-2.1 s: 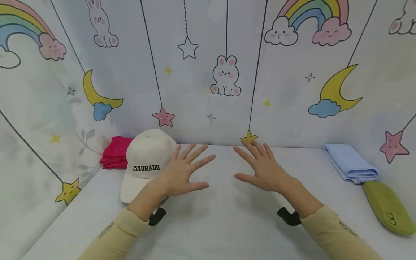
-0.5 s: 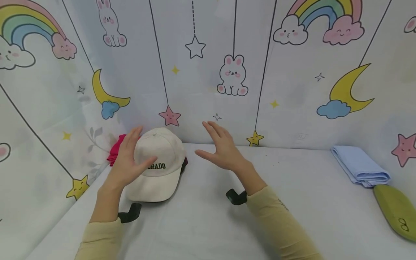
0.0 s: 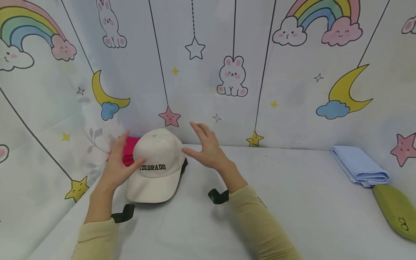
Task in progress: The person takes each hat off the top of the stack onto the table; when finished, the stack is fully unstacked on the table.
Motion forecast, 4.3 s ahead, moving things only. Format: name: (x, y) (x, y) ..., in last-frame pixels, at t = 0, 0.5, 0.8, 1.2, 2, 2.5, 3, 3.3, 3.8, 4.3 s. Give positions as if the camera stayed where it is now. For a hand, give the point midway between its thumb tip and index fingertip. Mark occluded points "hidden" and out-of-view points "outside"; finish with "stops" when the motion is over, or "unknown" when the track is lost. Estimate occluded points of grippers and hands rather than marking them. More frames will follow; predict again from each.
cream COLORADO baseball cap: (156, 164) (156, 164) (156, 164) (156, 164) (154, 165) (153, 163) (150, 158) (152, 153) (161, 146) (183, 149)
left hand: (137, 146) (134, 152) (135, 156) (135, 162) (136, 173) (135, 172) (132, 164) (133, 158) (143, 150) (170, 152)
right hand: (188, 136) (177, 138) (174, 137) (171, 144) (168, 152) (169, 151) (167, 144) (169, 139) (179, 131) (200, 134)

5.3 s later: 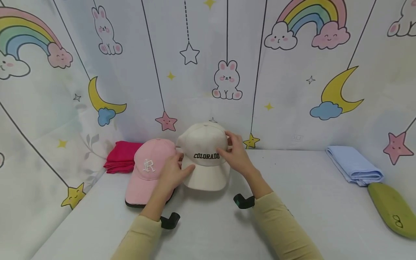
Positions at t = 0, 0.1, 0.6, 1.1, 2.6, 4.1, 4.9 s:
left hand: (192, 161) (193, 162) (198, 164) (198, 166) (152, 152) (137, 169) (138, 174)
right hand: (222, 141) (223, 141) (227, 144) (225, 147) (217, 154) (210, 142) (174, 151)

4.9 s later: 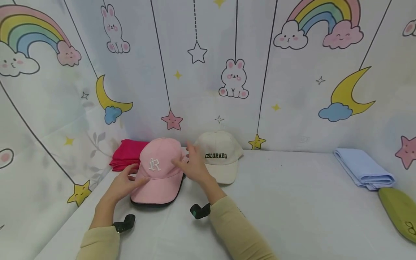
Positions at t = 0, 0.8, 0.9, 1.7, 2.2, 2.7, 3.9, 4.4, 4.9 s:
pink baseball cap with ornate R: (158, 170) (158, 170) (158, 170) (160, 161) (163, 155) (168, 151) (199, 139) (231, 140) (253, 141)
left hand: (143, 172) (143, 178) (143, 178) (143, 167) (148, 160) (155, 157) (183, 147) (217, 147) (238, 148)
right hand: (180, 150) (172, 163) (173, 162) (175, 152) (179, 146) (185, 140) (215, 129) (246, 130) (268, 131)

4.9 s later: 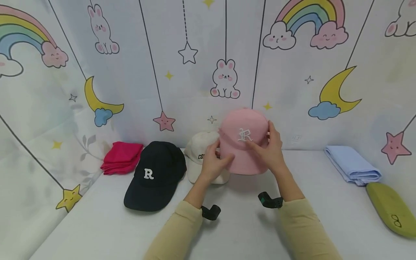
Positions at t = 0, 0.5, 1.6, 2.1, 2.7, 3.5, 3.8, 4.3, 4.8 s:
pink baseball cap with ornate R: (244, 141) (255, 147) (262, 161) (258, 156) stops
left hand: (230, 148) (242, 156) (243, 166) (211, 162) (169, 153) (145, 158) (144, 164) (140, 172) (139, 176)
right hand: (259, 131) (270, 136) (270, 154) (270, 153) (267, 151) (268, 147) (261, 138) (227, 139) (197, 144)

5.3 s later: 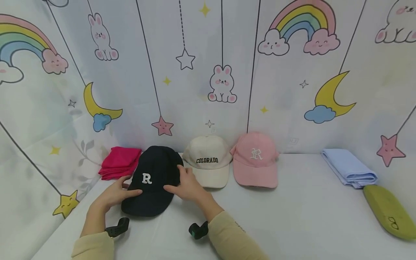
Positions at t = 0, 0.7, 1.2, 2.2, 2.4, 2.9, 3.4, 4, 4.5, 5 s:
black baseball cap with white R: (153, 180) (153, 179) (155, 170) (166, 154) (170, 152) (179, 148) (185, 147) (192, 146) (208, 141) (239, 135)
left hand: (136, 184) (137, 185) (139, 176) (147, 161) (151, 160) (159, 158) (166, 158) (174, 157) (192, 151) (223, 142)
right hand: (172, 175) (167, 179) (170, 165) (184, 148) (188, 146) (196, 142) (203, 141) (211, 139) (227, 135) (260, 129)

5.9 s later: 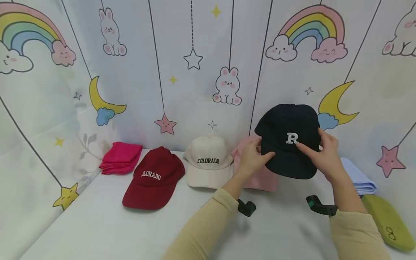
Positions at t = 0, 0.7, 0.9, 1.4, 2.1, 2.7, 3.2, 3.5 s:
black baseball cap with white R: (290, 139) (314, 152) (316, 159) (308, 170) (304, 173) (300, 168) stops
left hand: (271, 146) (293, 158) (297, 165) (293, 179) (281, 173) (253, 164) (222, 161) (201, 158)
right hand: (311, 136) (337, 148) (338, 153) (328, 166) (318, 172) (315, 169) (311, 166) (312, 164)

